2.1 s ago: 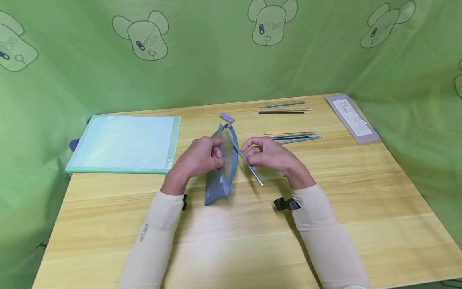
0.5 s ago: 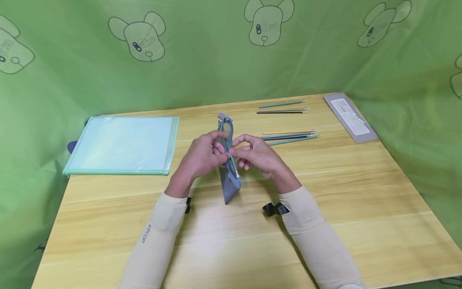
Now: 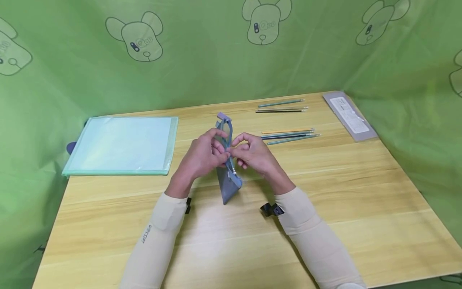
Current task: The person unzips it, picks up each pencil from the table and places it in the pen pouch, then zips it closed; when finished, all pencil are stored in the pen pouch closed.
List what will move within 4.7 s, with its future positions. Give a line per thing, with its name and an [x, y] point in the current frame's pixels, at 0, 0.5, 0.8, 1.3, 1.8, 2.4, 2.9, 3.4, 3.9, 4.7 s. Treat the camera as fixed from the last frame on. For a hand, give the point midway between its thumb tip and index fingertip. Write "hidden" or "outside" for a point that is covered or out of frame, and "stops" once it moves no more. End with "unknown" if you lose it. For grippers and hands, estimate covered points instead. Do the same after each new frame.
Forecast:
teal pencil: [294, 140] [294, 140] [294, 140] [294, 140] [294, 140] [294, 140] [293, 139] [298, 145] [285, 154] [265, 161]
left hand: [240, 146] [240, 148] [241, 151] [239, 150] [231, 149] [227, 149] stops
right hand: [241, 149] [240, 143] [242, 143] [247, 140] [256, 139] [294, 138] [302, 142] [308, 147] [293, 155] [274, 160]

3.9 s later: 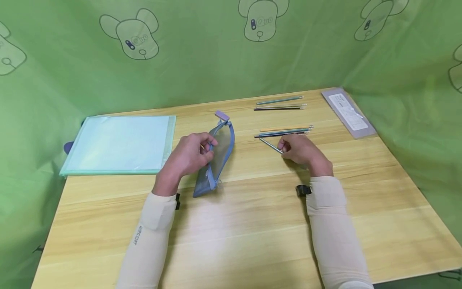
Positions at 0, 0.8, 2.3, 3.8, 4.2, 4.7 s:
teal pencil: [282, 153] [262, 160] [243, 166] hidden hidden hidden
right hand: [292, 153] [273, 158] [251, 160] [247, 151] [275, 139] [292, 136]

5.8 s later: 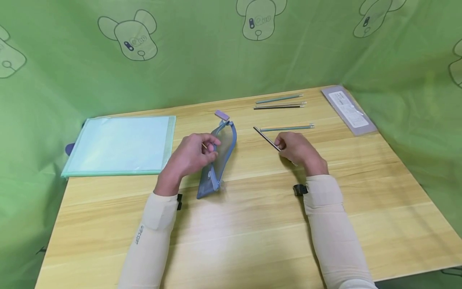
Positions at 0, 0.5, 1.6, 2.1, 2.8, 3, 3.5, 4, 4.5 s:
dark blue pencil: [276, 149] [258, 156] [247, 150] [237, 152] [238, 154] [237, 158] hidden hidden hidden
left hand: [229, 150] [229, 150] [227, 148] [229, 147] [238, 153] [239, 153] [231, 146] stops
right hand: [289, 150] [269, 156] [264, 152] [257, 154] [247, 154] [243, 153] [236, 155] [267, 139] [293, 135]

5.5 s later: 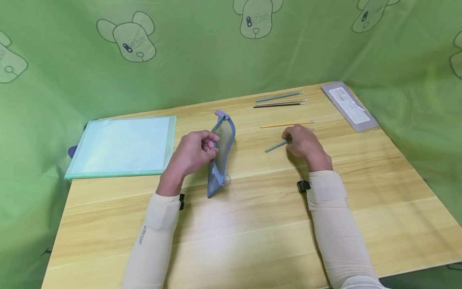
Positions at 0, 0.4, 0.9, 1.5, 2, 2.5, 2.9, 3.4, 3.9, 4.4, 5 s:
blue mesh pen pouch: [221, 156] [221, 156] [221, 156] [221, 156] [222, 157] [221, 160] [223, 165] [226, 165] [223, 157] stops
teal pencil: [287, 142] [281, 146] [269, 156] [261, 156] [254, 163] [246, 168] [241, 161] [233, 157] hidden hidden hidden
left hand: [229, 147] [229, 147] [228, 147] [229, 147] [231, 147] [233, 148] [241, 154] [243, 154] [234, 147] [232, 147] [234, 151]
right hand: [296, 143] [291, 148] [277, 154] [268, 147] [257, 152] [249, 157] [248, 150] [245, 145] [236, 153] [257, 139] [293, 129]

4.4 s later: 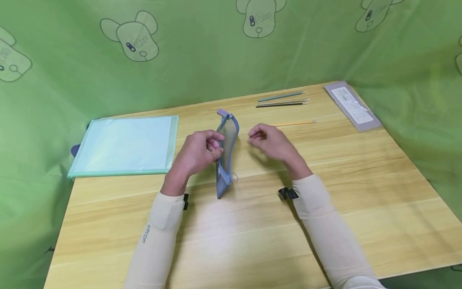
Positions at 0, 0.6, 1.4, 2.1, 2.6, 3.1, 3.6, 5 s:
yellow pencil: [289, 124] [289, 124] [286, 126] [275, 153] [266, 160] [261, 155] [252, 163] hidden
right hand: [260, 139] [295, 129] [293, 131] [282, 150] [270, 149] [266, 146] [255, 153] [247, 147]

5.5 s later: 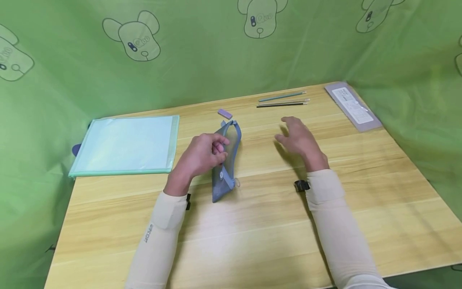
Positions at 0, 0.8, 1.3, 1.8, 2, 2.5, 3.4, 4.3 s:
black pencil: [282, 105] [282, 105] [282, 105] [282, 105] [282, 105] [282, 105] [282, 105] [289, 125]
right hand: [289, 126] [298, 122] [294, 128] [289, 125] [290, 126] [294, 120] [294, 111] [305, 123]

